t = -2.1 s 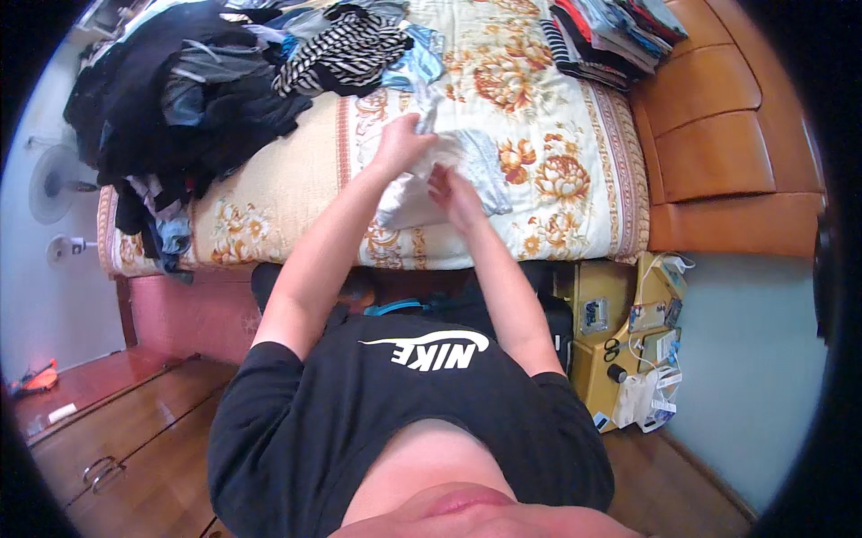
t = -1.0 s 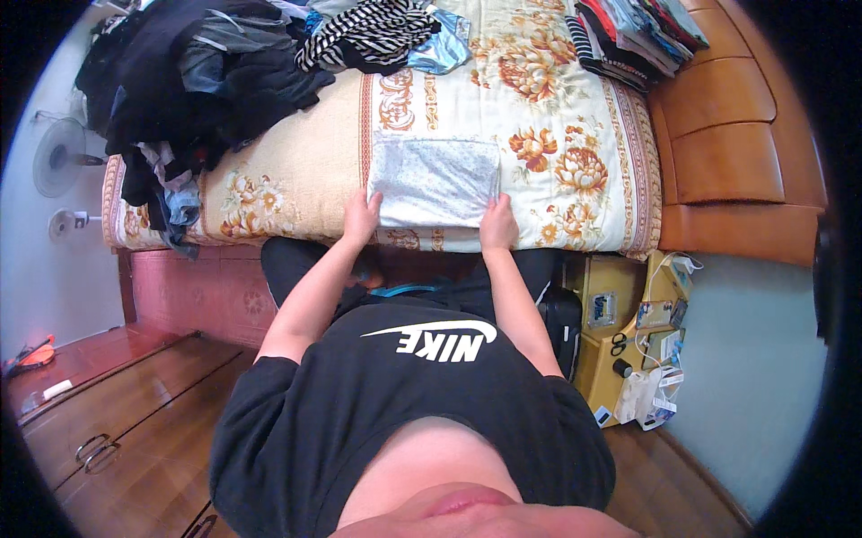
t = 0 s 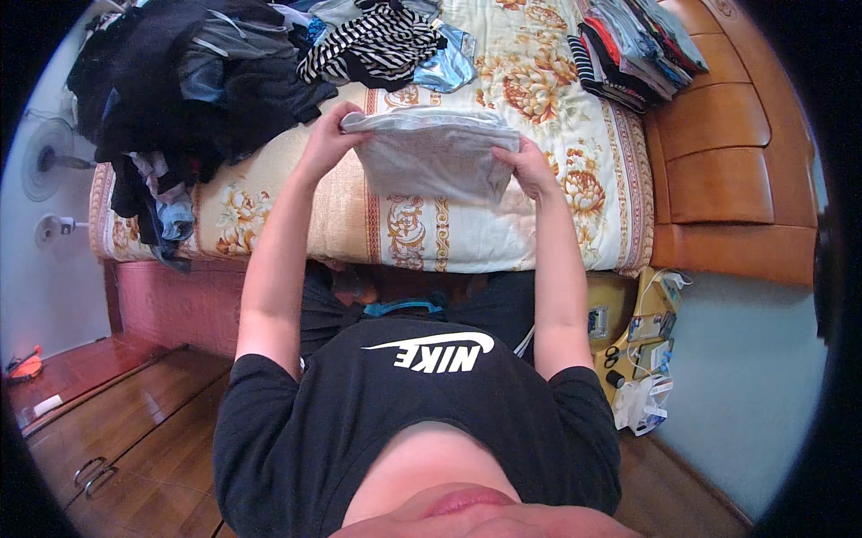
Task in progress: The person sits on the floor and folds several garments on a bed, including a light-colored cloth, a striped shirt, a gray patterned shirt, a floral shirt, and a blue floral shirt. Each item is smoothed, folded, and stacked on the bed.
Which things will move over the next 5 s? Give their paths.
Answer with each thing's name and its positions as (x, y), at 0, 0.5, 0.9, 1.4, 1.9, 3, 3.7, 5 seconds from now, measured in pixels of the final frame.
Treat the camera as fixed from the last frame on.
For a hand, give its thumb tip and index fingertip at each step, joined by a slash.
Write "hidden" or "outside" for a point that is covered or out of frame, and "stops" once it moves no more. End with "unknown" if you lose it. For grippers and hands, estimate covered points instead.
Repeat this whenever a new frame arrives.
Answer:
light gray patterned cloth: (434, 153) (428, 192) (431, 189) (431, 197) (439, 202) (430, 199) (429, 196) (421, 196)
left hand: (369, 135)/(364, 122) (358, 238)/(360, 233) (387, 223)/(389, 216) (376, 239)/(379, 234) (396, 140)/(384, 141) (415, 168)/(406, 141) (397, 228)/(384, 195) (350, 209)/(362, 206)
right hand: (493, 150)/(491, 133) (499, 248)/(495, 244) (472, 229)/(476, 219) (478, 255)/(482, 249) (495, 162)/(501, 166) (435, 185)/(455, 160) unknown

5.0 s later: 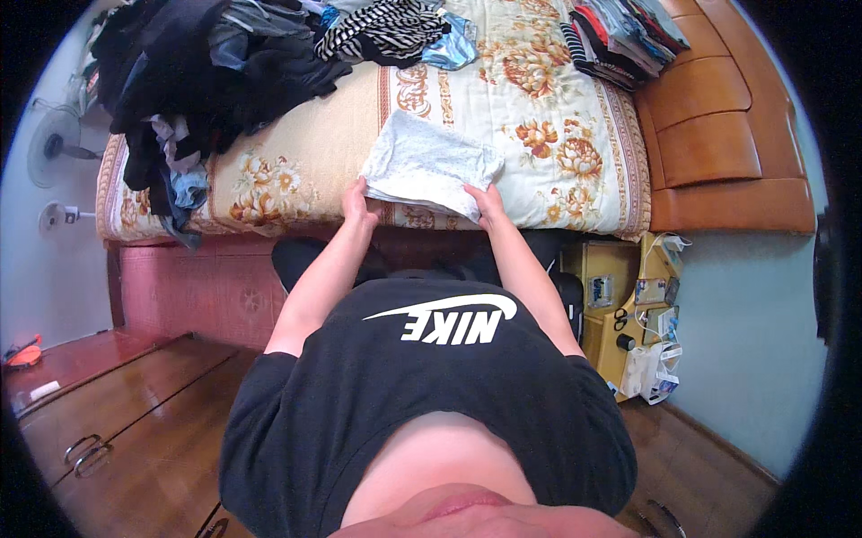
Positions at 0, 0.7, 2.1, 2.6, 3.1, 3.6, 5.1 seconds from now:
light gray patterned cloth: (430, 164) (430, 181) (652, 8) stops
black and white striped shirt: (382, 31) (382, 31) (382, 31) (387, 32) (388, 33) (421, 142) (413, 168)
left hand: (363, 175)/(374, 174) (415, 187)/(398, 168) (597, 23)/(595, 18) (393, 51)/(379, 32) (415, 65)/(415, 69) (458, 235)/(459, 241) (357, 128)/(354, 119)
right hand: (463, 187)/(469, 178) (469, 197)/(451, 194) (551, 175)/(569, 165) (558, 177)/(574, 167) (561, 177)/(576, 165) (511, 145)/(522, 138) (482, 148)/(487, 141)

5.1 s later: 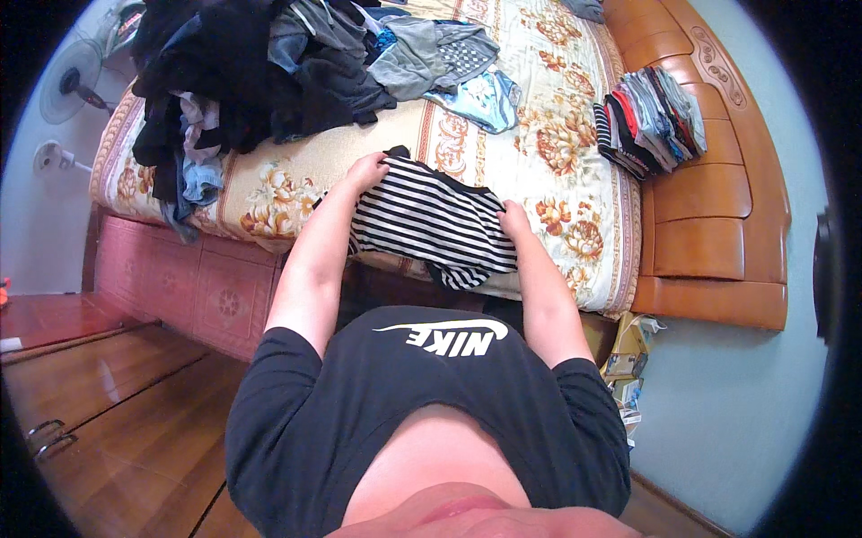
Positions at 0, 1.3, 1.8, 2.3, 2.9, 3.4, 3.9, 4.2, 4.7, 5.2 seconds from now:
black and white striped shirt: (428, 218) (480, 223) (551, 17) (469, 171) (451, 195) (443, 182) (424, 175) (439, 170) (460, 178) (481, 180)
left hand: (385, 167)/(384, 156) (352, 115)/(345, 117) outside (352, 212)/(356, 205) (352, 251)/(356, 243) (357, 228)/(354, 215) (380, 246)/(381, 239) (385, 221)/(385, 206) (399, 199)/(396, 172) (393, 198)/(391, 171)
right hand: (496, 211)/(501, 205) (576, 184)/(578, 193) (686, 73)/(682, 74) (528, 254)/(528, 250) (518, 285)/(519, 277) (402, 202)/(402, 206) (417, 191)/(423, 188) (418, 192)/(425, 185) (550, 231)/(549, 233) (547, 222)/(554, 217)

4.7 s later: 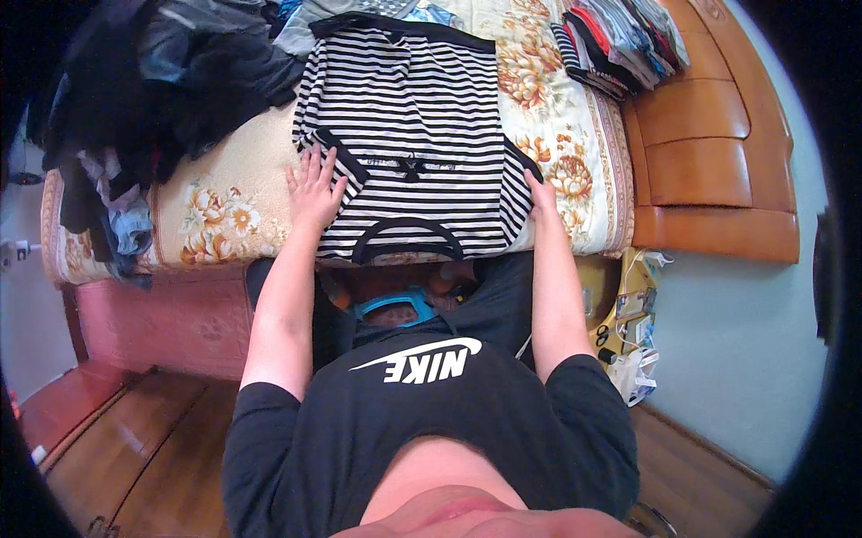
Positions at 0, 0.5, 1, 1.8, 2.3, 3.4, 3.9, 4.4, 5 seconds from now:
left hand: (346, 178)/(335, 147) (339, 178)/(329, 148) (337, 178)/(327, 150) (325, 61)/(308, 42) (292, 1)/outside (286, 9)/(277, 14) (299, 14)/(289, 15) (300, 34)/(288, 28) (319, 219)/(312, 184)
right hand: (531, 174)/(531, 176) (527, 168)/(535, 161) (506, 186)/(510, 176) (500, 86)/(512, 84) (501, 49)/(499, 48) (513, 71)/(516, 68) (461, 34)/(463, 30) (495, 50)/(513, 44) (502, 181)/(516, 157)

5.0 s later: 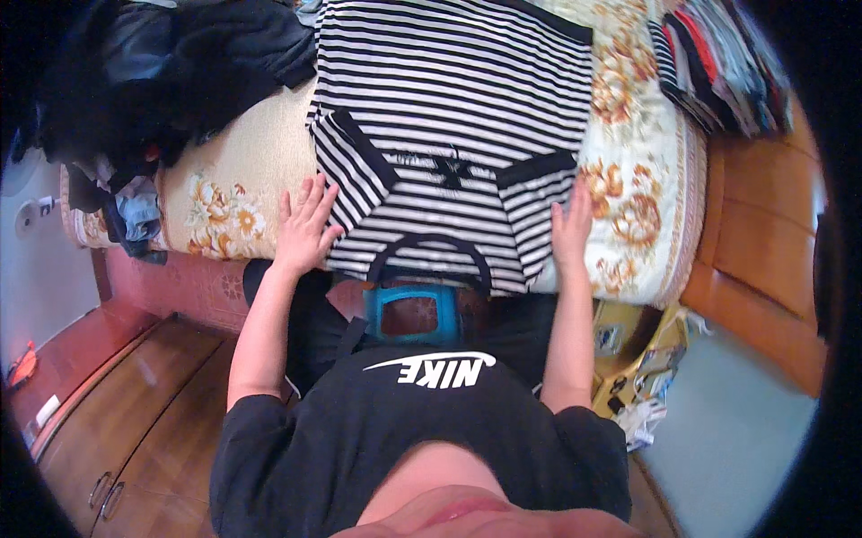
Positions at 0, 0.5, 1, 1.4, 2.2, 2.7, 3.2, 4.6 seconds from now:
black and white striped shirt: (450, 128) (452, 138) (444, 183) (450, 136) (443, 127) (442, 136) (433, 200) (424, 175)
left hand: (336, 221)/(330, 181) (332, 247)/(353, 225) (318, 289)/(334, 281) (342, 153)/(344, 148) (332, 140)/(321, 139) (350, 216)/(349, 181) (318, 271)/(329, 261) (295, 180)/(289, 183)
right hand: (557, 203)/(580, 179) (531, 262)/(518, 236) (546, 300)/(520, 281) (551, 180)/(543, 177) (547, 162)/(554, 167) (526, 238)/(541, 215) (552, 285)/(539, 263) (558, 192)/(562, 202)

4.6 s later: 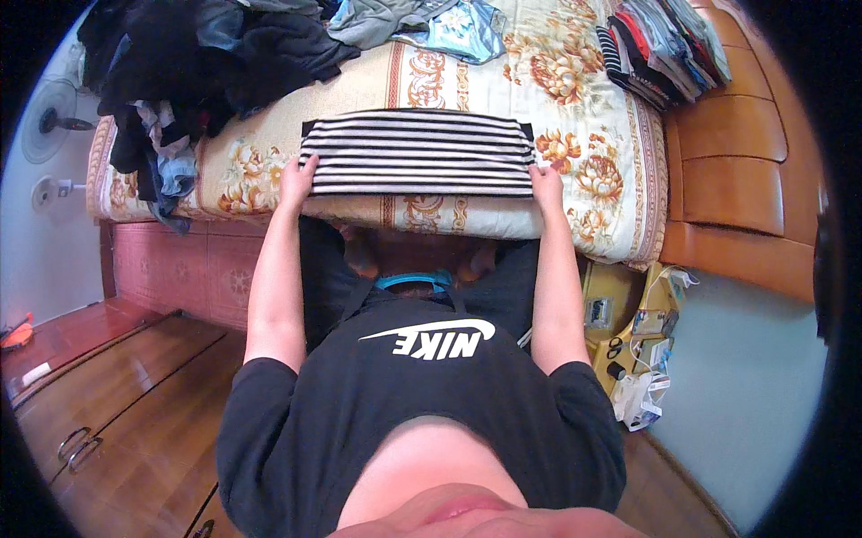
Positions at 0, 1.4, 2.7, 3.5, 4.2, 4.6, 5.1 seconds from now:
black and white striped shirt: (419, 153) (467, 169) (466, 176) (464, 173) (466, 180) (478, 108) (458, 164)
left hand: (317, 155)/(310, 162) (458, 148)/(452, 113) (425, 197)/(421, 193) (427, 142)/(408, 147) (431, 132)/(425, 136) (402, 126)/(406, 120) (431, 168)/(432, 141)
right hand: (529, 165)/(535, 176) (461, 172)/(444, 169) (519, 209)/(524, 215) (517, 143)/(525, 148) (507, 150)/(514, 149) (536, 155)/(532, 140) (502, 174)/(510, 157)

